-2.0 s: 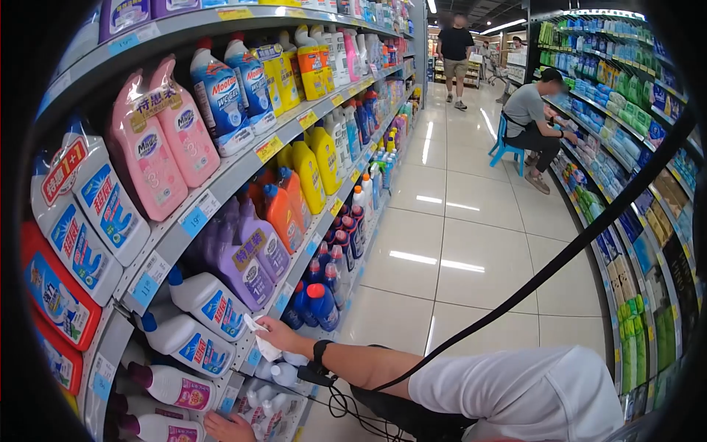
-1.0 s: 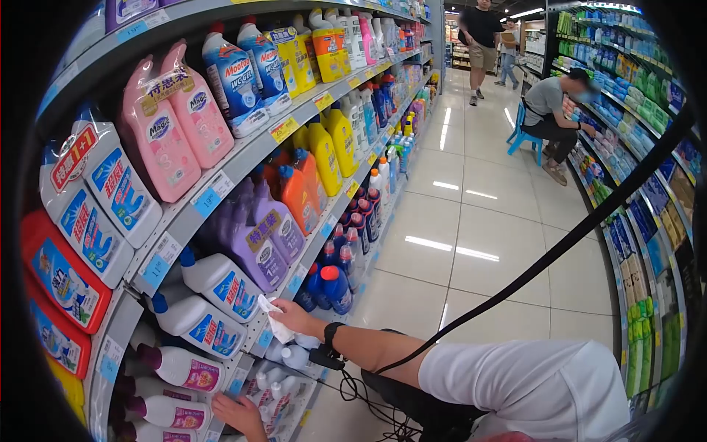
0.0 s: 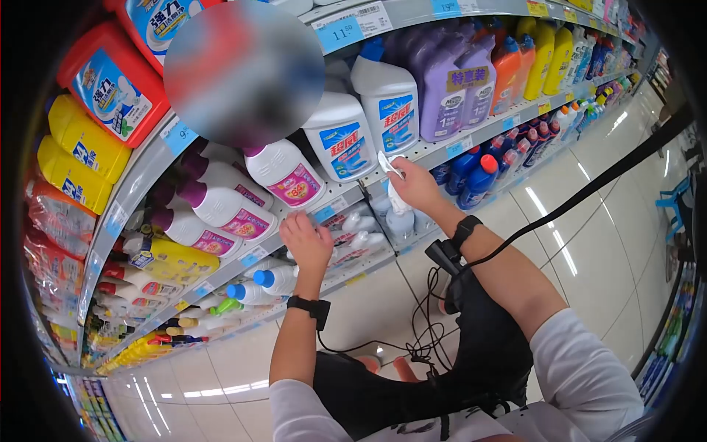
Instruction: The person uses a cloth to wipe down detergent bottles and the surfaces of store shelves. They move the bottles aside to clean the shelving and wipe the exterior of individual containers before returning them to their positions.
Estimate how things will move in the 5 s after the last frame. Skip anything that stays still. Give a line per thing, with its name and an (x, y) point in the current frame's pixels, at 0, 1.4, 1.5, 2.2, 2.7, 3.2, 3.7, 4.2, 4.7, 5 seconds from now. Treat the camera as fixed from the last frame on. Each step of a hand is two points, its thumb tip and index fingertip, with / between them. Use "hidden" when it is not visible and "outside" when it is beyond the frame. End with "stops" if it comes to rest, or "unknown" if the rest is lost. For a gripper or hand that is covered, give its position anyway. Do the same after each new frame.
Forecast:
white cloth: (392, 182) (415, 171) (422, 166) (405, 177) (436, 161) (422, 169) (584, 164) (619, 270) hidden hidden
left hand: (318, 228)/(304, 213) (321, 227)/(303, 217) (320, 227)/(300, 215) (321, 226)/(299, 213) (324, 227)/(304, 215) (319, 230)/(302, 216) (315, 234)/(302, 227) (344, 261)/(329, 242) (343, 276)/(335, 266) (344, 264)/(338, 256)
right hand: (391, 174)/(394, 169) (416, 163)/(417, 159) (423, 159)/(425, 155) (407, 169)/(407, 165) (439, 152)/(439, 149) (424, 159)/(424, 154) (587, 162)/(584, 158) (627, 266)/(624, 264) unknown

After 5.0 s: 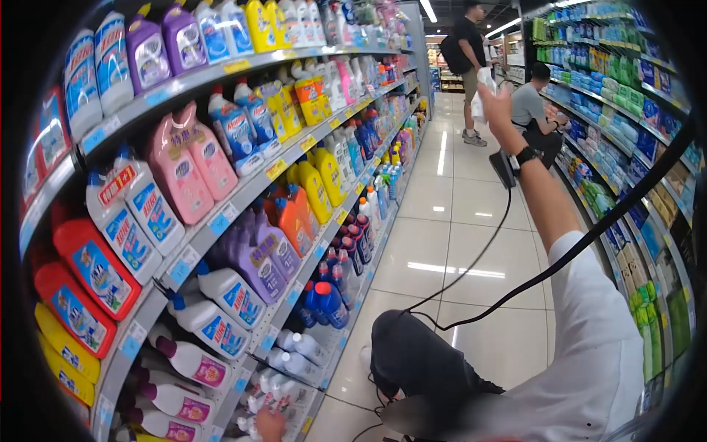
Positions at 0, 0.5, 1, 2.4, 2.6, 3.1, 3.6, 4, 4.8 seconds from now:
white cloth: (483, 88) (316, 269) (261, 319) (268, 307) (262, 311) (256, 337) (254, 333) (261, 312) (263, 308)
left hand: (277, 411)/(271, 409) (272, 417)/(270, 417) (272, 436)/(265, 431) (284, 416)/(280, 413) (286, 416)/(282, 413) (278, 433)/(273, 429) (279, 432)/(274, 428) (286, 428)/(281, 420) (287, 408)/(284, 405)
right hand: (476, 90)/(490, 88) (313, 267)/(304, 259) (271, 319)/(266, 313) (280, 299)/(273, 298) (273, 311)/(268, 308) (252, 330)/(251, 325) (255, 331)/(253, 326) (269, 312)/(269, 311) (273, 310)/(272, 308)

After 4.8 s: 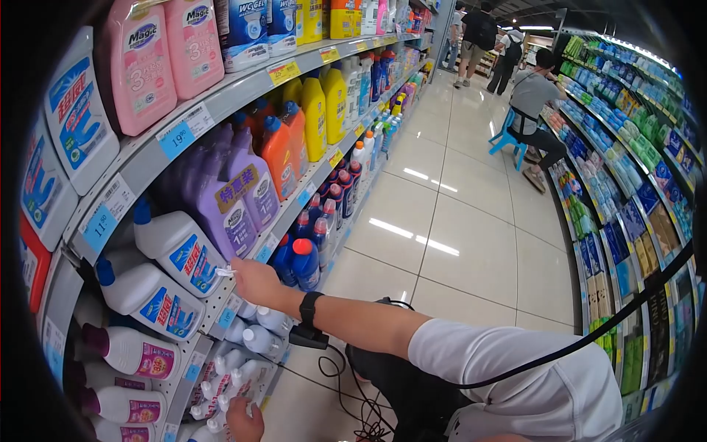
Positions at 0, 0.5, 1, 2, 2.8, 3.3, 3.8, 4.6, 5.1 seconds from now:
white cloth: (225, 272) (222, 282) (216, 291) (207, 311) (243, 275) (220, 288) stops
left hand: (254, 406)/(250, 400) (196, 395)/(178, 389) (201, 404)/(180, 391) (193, 404)/(170, 385) (194, 404)/(172, 387) (194, 396)/(170, 382) stops
right hand: (238, 276)/(238, 273) (234, 286)/(232, 282) (231, 293)/(229, 289) (224, 313)/(219, 309) (242, 267)/(243, 264) (233, 289)/(229, 285) stops

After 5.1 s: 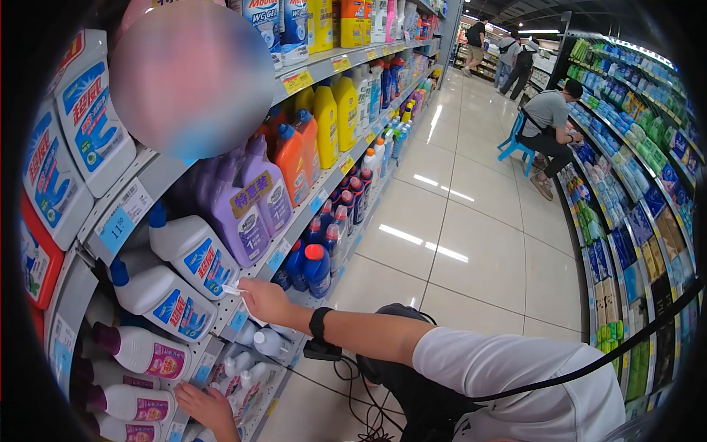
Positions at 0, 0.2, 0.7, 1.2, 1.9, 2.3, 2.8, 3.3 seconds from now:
white cloth: (234, 292) (234, 291) (229, 300) (237, 304) (230, 261) (164, 162) (92, 249) (400, 195)
right hand: (246, 293)/(240, 287) (245, 293)/(241, 288) (240, 303)/(236, 297) (242, 302)/(237, 295) (227, 245)/(224, 231) (165, 143)/(164, 132) (91, 237)/(87, 222) (393, 183)/(381, 166)

